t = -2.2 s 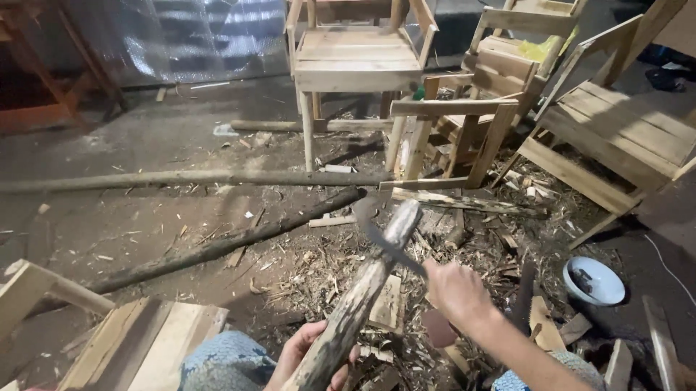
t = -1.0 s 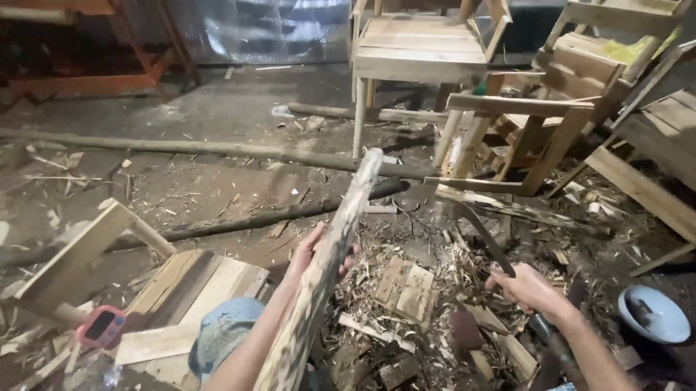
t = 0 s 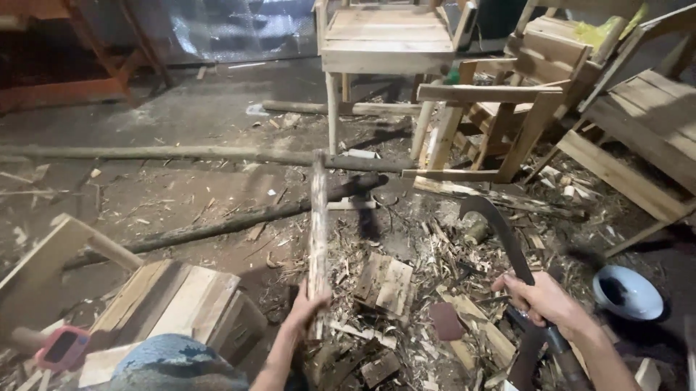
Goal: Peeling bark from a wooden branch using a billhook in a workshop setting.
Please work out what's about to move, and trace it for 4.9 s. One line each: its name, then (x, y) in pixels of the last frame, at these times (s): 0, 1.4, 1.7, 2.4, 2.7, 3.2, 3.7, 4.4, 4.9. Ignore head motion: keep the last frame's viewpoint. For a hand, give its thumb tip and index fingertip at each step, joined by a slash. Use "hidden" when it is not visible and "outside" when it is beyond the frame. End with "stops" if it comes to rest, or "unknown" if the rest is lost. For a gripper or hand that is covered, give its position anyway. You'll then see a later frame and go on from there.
long-handled curved billhook: (527, 281) (540, 288) (521, 298) (428, 291) (369, 258) (487, 214) (474, 214) (475, 243) (443, 295)
pale branch with bark patches: (498, 199) (498, 199) (498, 199) (498, 199) (498, 199) (498, 199) (497, 187) (507, 198) (522, 191)
left hand: (328, 293)/(310, 273) (308, 338)/(294, 336) (309, 335)/(283, 321) (430, 285)/(425, 282) (369, 249)/(372, 248) (374, 284)/(378, 289) (369, 291)/(374, 296) (378, 304)/(380, 308) (394, 319)/(383, 286)
right hand: (506, 276)/(495, 292) (516, 284)/(504, 289) (516, 305)/(507, 306) (449, 316)/(439, 276) (453, 354)/(438, 322) (483, 252)/(485, 246) (489, 270)/(488, 247) (525, 316)/(519, 281) (502, 359)/(504, 364)

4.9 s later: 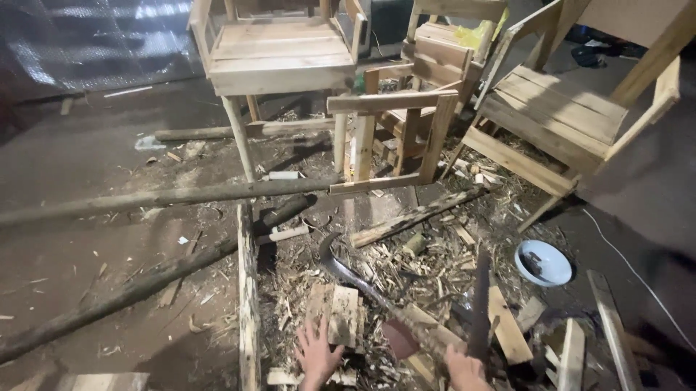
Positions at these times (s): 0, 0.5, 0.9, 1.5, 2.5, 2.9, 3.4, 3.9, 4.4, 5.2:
long-handled curved billhook: (386, 304) (384, 292) (384, 292) (384, 292) (367, 294) (402, 256) (422, 260) (380, 315) (346, 332) (327, 361)
pale branch with bark patches: (419, 215) (419, 215) (447, 176) (372, 252) (252, 306) (234, 333) outside outside (164, 381) (198, 363)
left hand: (341, 348)/(323, 315) (356, 345)/(330, 316) (365, 346)/(335, 320) (294, 347)/(261, 324) (282, 377)/(257, 334) outside/(218, 363) outside/(216, 388) outside/(240, 388) (211, 361)/(242, 361) (217, 360)/(238, 365)
right hand: (451, 353)/(454, 357) (396, 255)/(399, 244) (367, 221)/(377, 218) (353, 292)/(341, 292) (394, 324)/(397, 310) (405, 290)/(414, 287) (424, 288)/(428, 268) (386, 334)/(381, 317) (360, 348)/(346, 332) (341, 384)/(322, 366)

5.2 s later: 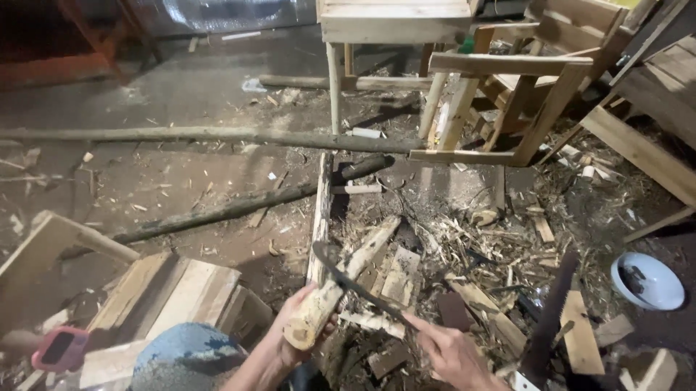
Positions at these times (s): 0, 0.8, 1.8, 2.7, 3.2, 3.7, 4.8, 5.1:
long-handled curved billhook: (400, 315) (396, 327) (397, 313) (394, 319) (409, 302) (414, 308) (404, 305) (409, 305)
left hand: (313, 285)/(329, 294) (305, 292)/(318, 300) (314, 285)/(331, 290) (317, 290)/(325, 290) (318, 287)/(335, 295) (326, 292)/(342, 301) (331, 297)/(342, 307) (330, 300)/(343, 310)
right hand: (417, 339)/(402, 318) (415, 350)/(402, 329) (413, 333)/(402, 312) (413, 331)/(401, 313) (422, 317)/(410, 297) (423, 319)/(413, 299) (422, 318)/(410, 299) (425, 312)/(413, 294)

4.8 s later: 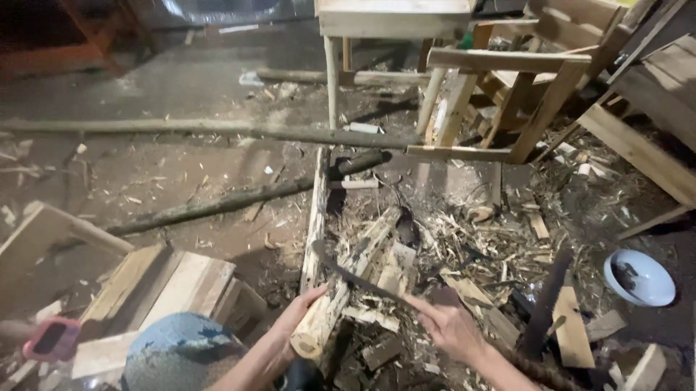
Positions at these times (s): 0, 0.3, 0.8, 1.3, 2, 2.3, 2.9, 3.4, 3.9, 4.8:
long-handled curved billhook: (401, 301) (406, 300) (413, 283) (417, 278) (412, 281) (415, 283) (423, 269) (406, 274) (434, 285) (421, 289)
pale branch with bark patches: (348, 276) (348, 276) (350, 272) (351, 274) (343, 274) (346, 273) (348, 265) (345, 269) (349, 281) (361, 286)
left hand: (328, 293)/(340, 303) (328, 295)/(340, 305) (329, 293)/(341, 304) (331, 290)/(340, 297) (316, 291)/(336, 298) (315, 289)/(336, 296) (315, 286)/(336, 293) (316, 287)/(332, 287) (327, 295)/(347, 306) (332, 314)/(355, 331)
right hand: (420, 314)/(408, 295) (422, 308)/(411, 290) (424, 296)/(416, 276) (428, 288)/(419, 269) (422, 291)/(414, 272) (422, 290)/(415, 271) (423, 276)/(417, 260) (416, 278)/(409, 261) (432, 276)/(425, 289) (420, 289)/(421, 305)

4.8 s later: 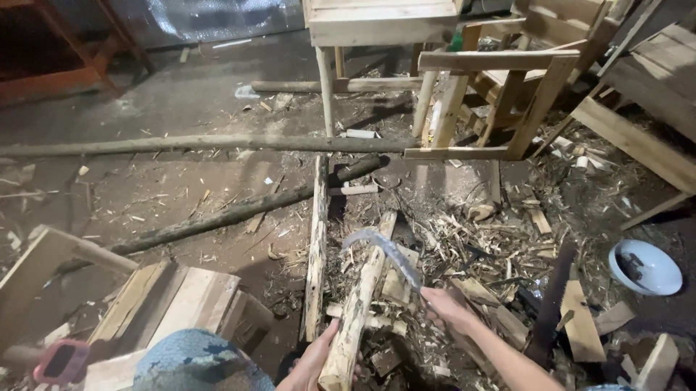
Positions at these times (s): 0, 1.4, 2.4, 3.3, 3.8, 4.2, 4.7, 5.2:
long-handled curved billhook: (422, 292) (418, 306) (418, 306) (422, 309) (421, 313) (414, 334) (442, 293) (415, 315)
left hand: (333, 323)/(357, 339) (329, 328)/(349, 346) (327, 328)/(349, 340) (330, 331)/(351, 345) (331, 332)/(351, 348) (333, 331)/(355, 348) (331, 328)/(354, 336) (331, 319)/(352, 324)
right hand: (421, 292)/(422, 309) (420, 300)/(423, 318) (419, 305)/(425, 321) (422, 307)/(432, 326) (423, 315)/(432, 333) (417, 334)/(427, 348) (441, 291)/(445, 312) (415, 310)/(425, 332)

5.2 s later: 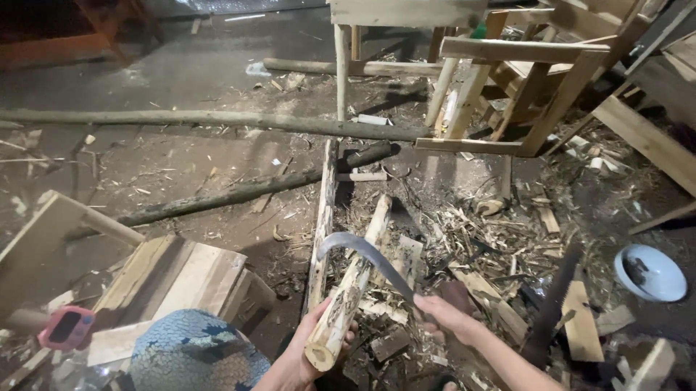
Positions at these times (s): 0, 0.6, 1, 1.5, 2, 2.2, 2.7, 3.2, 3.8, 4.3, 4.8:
long-handled curved billhook: (415, 301) (428, 284) (420, 288) (419, 286) (421, 282) (421, 285) (417, 284) (418, 286) (420, 284) (421, 288) (419, 291)
right hand: (416, 297)/(424, 319) (428, 277)/(430, 298) (419, 283)/(422, 304) (419, 283)/(421, 303) (422, 277)/(423, 295) (419, 282)/(420, 303) (417, 280)/(418, 299) (421, 287)/(425, 308) (418, 280)/(420, 301) (421, 285)/(421, 305) (420, 288)/(424, 309)

